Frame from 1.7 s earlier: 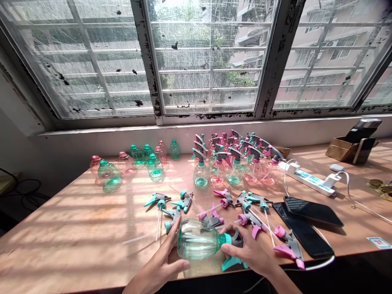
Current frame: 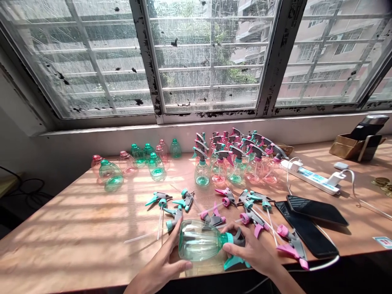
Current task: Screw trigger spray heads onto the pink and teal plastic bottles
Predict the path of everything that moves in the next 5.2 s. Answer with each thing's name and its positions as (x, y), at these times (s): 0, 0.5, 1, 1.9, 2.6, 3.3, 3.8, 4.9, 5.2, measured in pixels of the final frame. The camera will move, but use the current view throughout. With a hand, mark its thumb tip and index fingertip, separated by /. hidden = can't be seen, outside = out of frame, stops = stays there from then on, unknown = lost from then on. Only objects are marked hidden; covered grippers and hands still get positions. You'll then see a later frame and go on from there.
left hand: (188, 265)/(183, 218) (187, 266)/(184, 216) (190, 274)/(184, 215) (189, 261)/(185, 216) stops
right hand: (224, 244)/(223, 235) (223, 245)/(223, 235) (223, 245)/(223, 236) (223, 245)/(223, 235) (223, 246)/(223, 236) (223, 248)/(226, 244) (223, 238)/(224, 233) stops

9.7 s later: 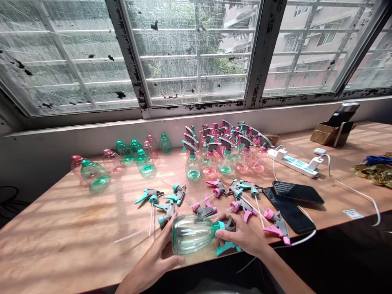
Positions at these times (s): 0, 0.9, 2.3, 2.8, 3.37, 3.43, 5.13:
teal plastic bottle: (192, 235) (192, 236) (180, 243) (179, 249) (187, 231) (189, 217) (180, 190)
teal and grey trigger spray head: (228, 232) (229, 234) (220, 253) (221, 249) (225, 224) (225, 208) (191, 166)
left hand: (181, 258)/(177, 214) (181, 259)/(177, 214) (173, 263)/(168, 218) (163, 253)/(171, 223) (172, 244)/(169, 216) (173, 240)/(169, 214) (181, 248)/(181, 220)
right hand: (214, 234)/(215, 226) (216, 235)/(217, 229) (205, 249)/(209, 249) (204, 265)/(205, 246) (208, 235)/(210, 219) (209, 220)/(213, 208) unknown

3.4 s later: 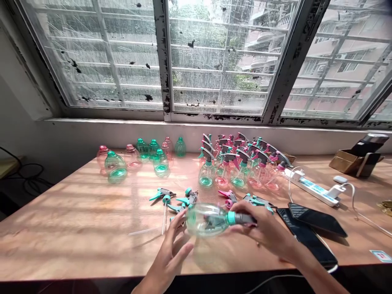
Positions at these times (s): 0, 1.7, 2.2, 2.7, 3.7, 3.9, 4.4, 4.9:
teal plastic bottle: (206, 220) (213, 189) stops
teal and grey trigger spray head: (241, 218) (217, 170) stops
teal plastic bottle: (161, 164) (161, 164) (161, 164) (161, 164) (169, 187) (205, 244) (208, 245) (216, 253)
teal and grey trigger spray head: (163, 194) (163, 194) (163, 194) (163, 194) (238, 163) (269, 149) (298, 163) (349, 187)
left hand: (188, 240)/(185, 213) (196, 250)/(196, 222) (197, 253)/(197, 225) (154, 150)/(147, 145) (184, 214)/(156, 159) outside/(210, 209) outside/(217, 211) outside/(224, 217)

